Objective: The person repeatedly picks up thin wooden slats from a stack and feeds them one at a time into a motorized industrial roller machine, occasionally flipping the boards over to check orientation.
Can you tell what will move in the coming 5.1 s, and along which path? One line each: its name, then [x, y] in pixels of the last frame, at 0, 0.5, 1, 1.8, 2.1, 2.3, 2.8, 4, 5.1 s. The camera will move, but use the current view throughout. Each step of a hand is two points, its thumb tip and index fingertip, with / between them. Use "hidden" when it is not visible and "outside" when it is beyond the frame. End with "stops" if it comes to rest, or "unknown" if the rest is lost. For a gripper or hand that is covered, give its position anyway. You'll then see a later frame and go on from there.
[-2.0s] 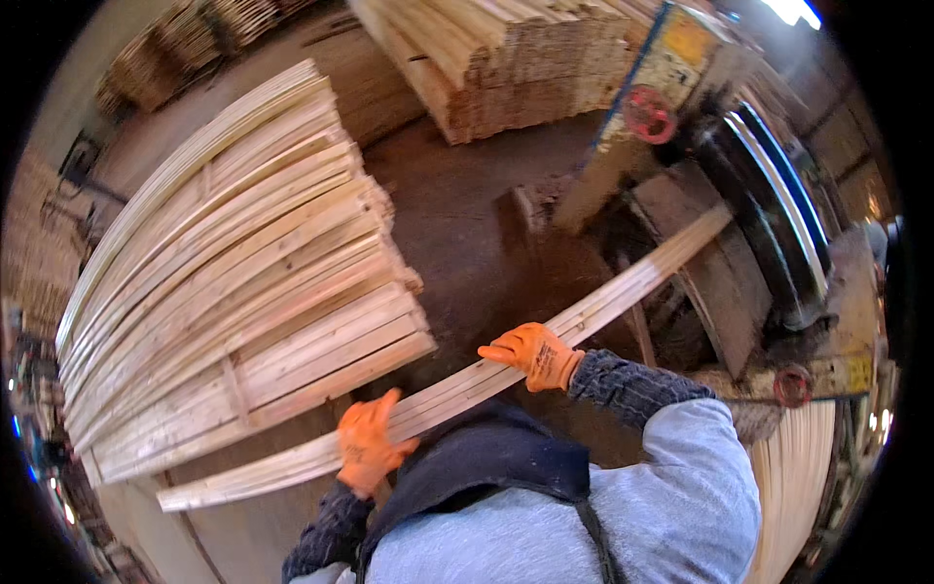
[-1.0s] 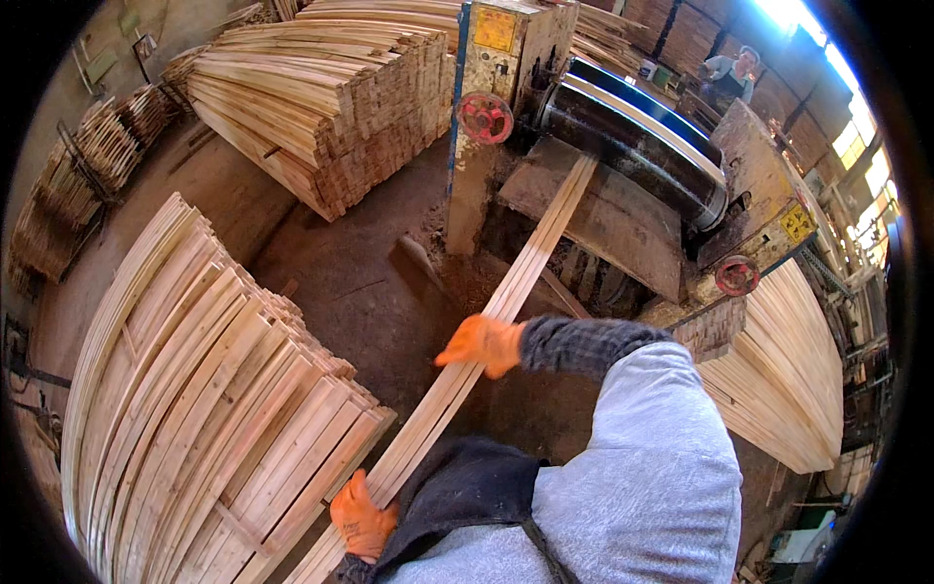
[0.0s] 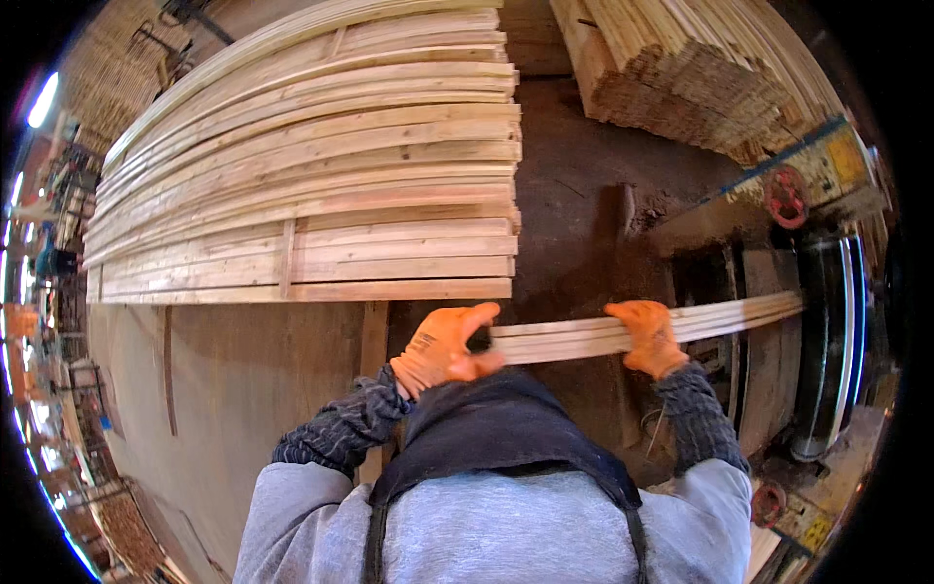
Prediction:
bundle of wooden slats: [664, 324] [718, 278] [718, 278] hidden hidden hidden hidden hidden hidden
bundle of wooden slats: [299, 204] [299, 204] [266, 261] [252, 264] [248, 264] [262, 263] [252, 258] [230, 266] [485, 277]
left hand: [494, 356]/[494, 311] [298, 250]/[287, 245] [265, 264]/[258, 269] [247, 246]/[264, 277] [250, 264]/[256, 272] [260, 242]/[259, 275] [258, 241]/[256, 277] [218, 281]/[214, 242] [398, 284]/[405, 252]
right hand: [624, 356]/[610, 308] [540, 182]/[551, 175] [514, 240]/[529, 234] [368, 283]/[362, 242] [364, 263]/[365, 237] [356, 258]/[346, 238] [347, 174]/[332, 154] [579, 305]/[561, 255] [552, 316]/[538, 257]

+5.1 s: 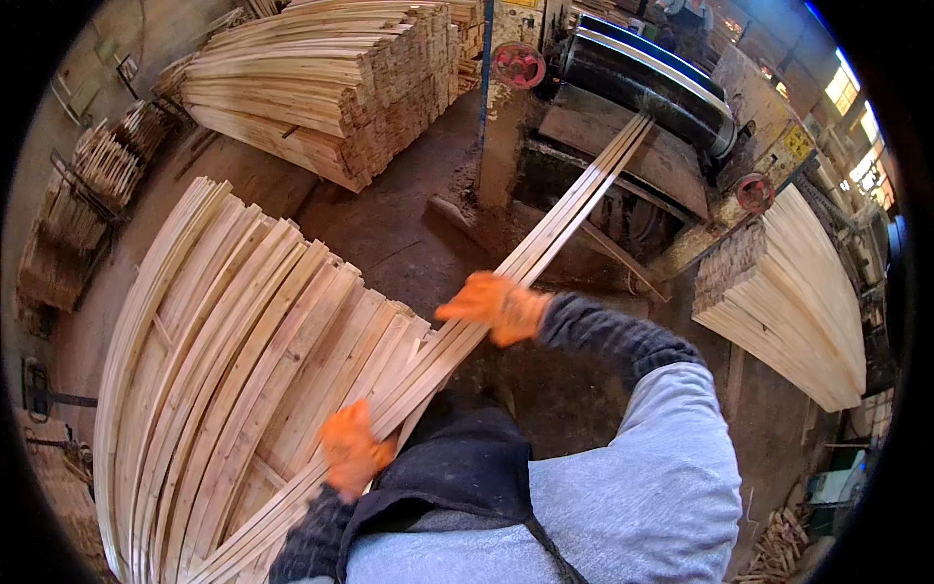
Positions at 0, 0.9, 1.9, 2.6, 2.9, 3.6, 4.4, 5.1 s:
bundle of wooden slats: [430, 365] [395, 394] [412, 387] [459, 337] [503, 281] [541, 254] hidden hidden
long thin wooden slat: hidden [398, 384] [398, 384] [398, 384] [390, 433] [358, 533] [313, 562] [247, 480]
left hand: [392, 440]/[368, 417] [326, 516]/[301, 487] [357, 514]/[324, 482] [410, 474]/[388, 416] [463, 419]/[443, 362] [351, 546]/[354, 558] [300, 559]/[312, 564] [311, 577]/[329, 577]
right hand: [497, 329]/[441, 312] [494, 317]/[438, 304] [474, 351]/[424, 337] [465, 355]/[432, 320] [432, 362]/[421, 333] [441, 368]/[428, 358] [418, 326]/[414, 317] [408, 277]/[407, 235]

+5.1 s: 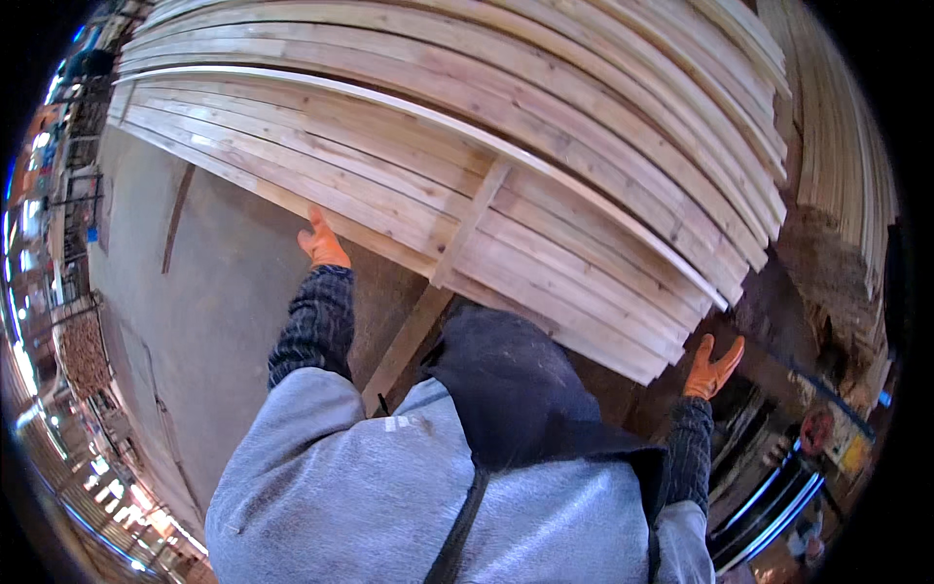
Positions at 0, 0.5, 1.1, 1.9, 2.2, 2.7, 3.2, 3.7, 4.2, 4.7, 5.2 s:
wooden slat with orange patch: [416, 263] [436, 277] [397, 282] [375, 294] [391, 233] [462, 167] [479, 173] stops
bundle of wooden slats: hidden hidden hidden hidden hidden hidden [466, 294] [455, 293] [393, 273] [379, 271] [400, 296]
left hand: [314, 206]/[317, 216] [304, 209]/[330, 206] [295, 227]/[326, 221] [319, 273]/[354, 256] [330, 201]/[353, 186] [384, 108]/[384, 138] [339, 214]/[358, 215] [332, 214]/[348, 214] [322, 223]/[350, 223] [309, 236]/[331, 225] [363, 274]/[397, 268]
right hand: [711, 339]/[742, 339] [638, 366]/[644, 356] [633, 388]/[635, 380] [694, 412]/[699, 408] [707, 378]/[699, 379] [727, 322]/[737, 321] [688, 377]/[714, 375] [615, 367]/[622, 352] [631, 369]/[632, 368] [650, 390]/[649, 387] [719, 411]/[722, 411]

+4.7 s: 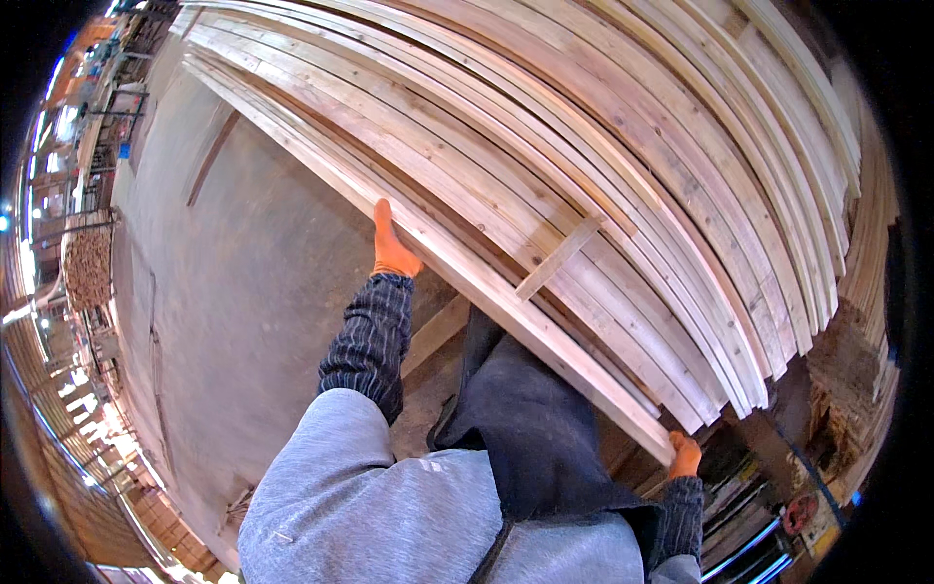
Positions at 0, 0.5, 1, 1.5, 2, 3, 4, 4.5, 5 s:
bundle of wooden slats: [445, 260] [472, 296] [473, 301] [532, 299] [637, 443] [661, 483] [617, 467] [604, 463] [597, 477]
left hand: [381, 203]/[404, 197] [440, 262]/[472, 264] [546, 362]/[561, 331] [433, 242]/[439, 194] [436, 291]/[466, 261] [624, 472]/[669, 458] [582, 469]/[634, 445] [522, 415]/[563, 388] [484, 410]/[524, 384]
right hand: [669, 444]/[669, 441] [734, 479]/[735, 480] [447, 324]/[437, 237] [714, 476]/[715, 427] [692, 522]/[727, 478] [650, 489]/[681, 466] [625, 490]/[652, 462] [643, 508]/[666, 482] [603, 496]/[622, 464]

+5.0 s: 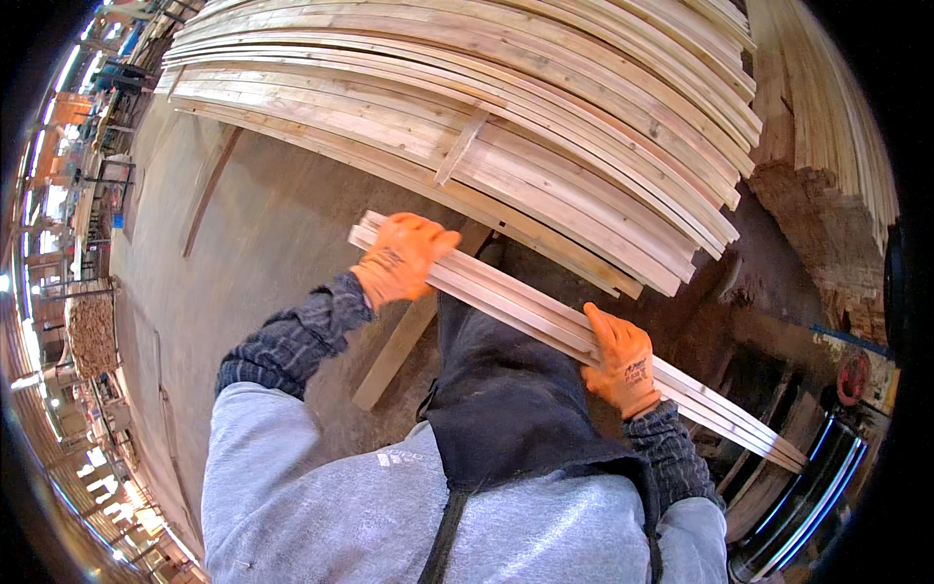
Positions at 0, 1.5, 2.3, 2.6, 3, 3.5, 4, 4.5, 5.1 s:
bundle of wooden slats: hidden [443, 276] [449, 235] [457, 240] [468, 248] [381, 213] [379, 230] [481, 290] [618, 372]
left hand: [431, 280]/[455, 237] [372, 194]/[380, 200] [388, 170]/[384, 169] [372, 166]/[386, 157] [387, 157]/[403, 156] [405, 206]/[419, 212] [415, 261]/[443, 276] [312, 174]/[334, 175] [323, 185]/[311, 163]
right hand: [592, 368]/[589, 307] [619, 373]/[623, 358] [671, 322]/[666, 316] [641, 325]/[653, 316] [643, 330]/[657, 318] [512, 269]/[518, 248] [399, 253]/[408, 249] [568, 373]/[588, 319] [658, 424]/[682, 382]

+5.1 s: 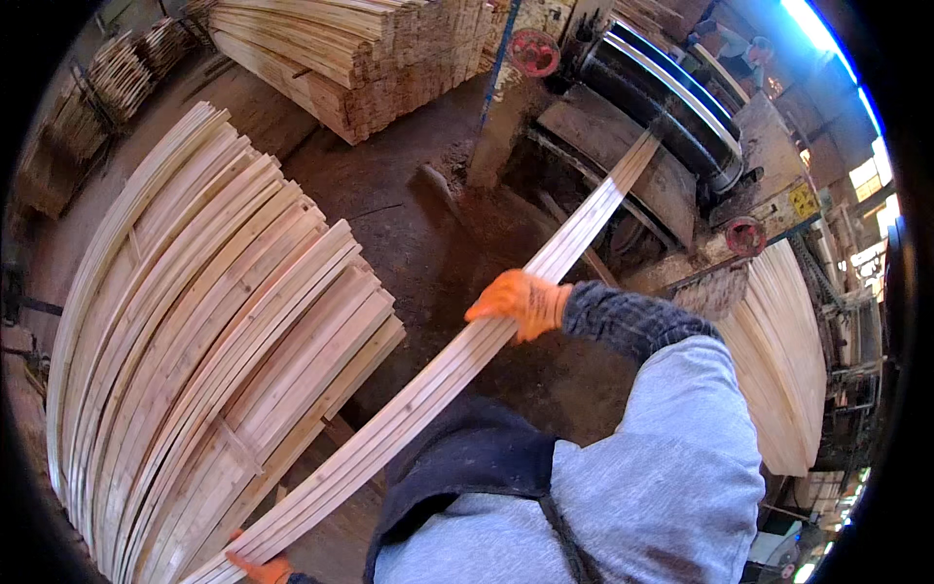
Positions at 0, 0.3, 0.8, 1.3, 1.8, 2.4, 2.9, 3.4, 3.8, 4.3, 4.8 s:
bundle of wooden slats: [445, 377] [416, 395] [380, 421] [418, 416] [473, 377] [510, 339] [539, 343] [565, 258] hidden hidden hidden
short wooden stick: hidden hidden hidden [266, 516] [266, 516] [266, 516] [266, 516] [266, 516] [266, 516] [271, 496] [296, 532]
left hand: [247, 546]/[228, 546] [285, 496]/[291, 478] [393, 485]/[366, 467] [401, 463]/[369, 437] [378, 506]/[350, 471] [418, 483]/[397, 452] [467, 466]/[443, 426] [346, 515]/[337, 500] [332, 531]/[332, 524] [332, 532]/[333, 524] [328, 536]/[307, 529]
right hand: [513, 337]/[466, 314] [511, 333]/[459, 313] [500, 346]/[451, 334] [508, 350]/[456, 337] [504, 366]/[460, 352] [567, 287]/[532, 271] [611, 217]/[601, 196] [499, 375]/[502, 350] [338, 512]/[329, 497] [296, 470]/[277, 461] [366, 504]/[370, 497]

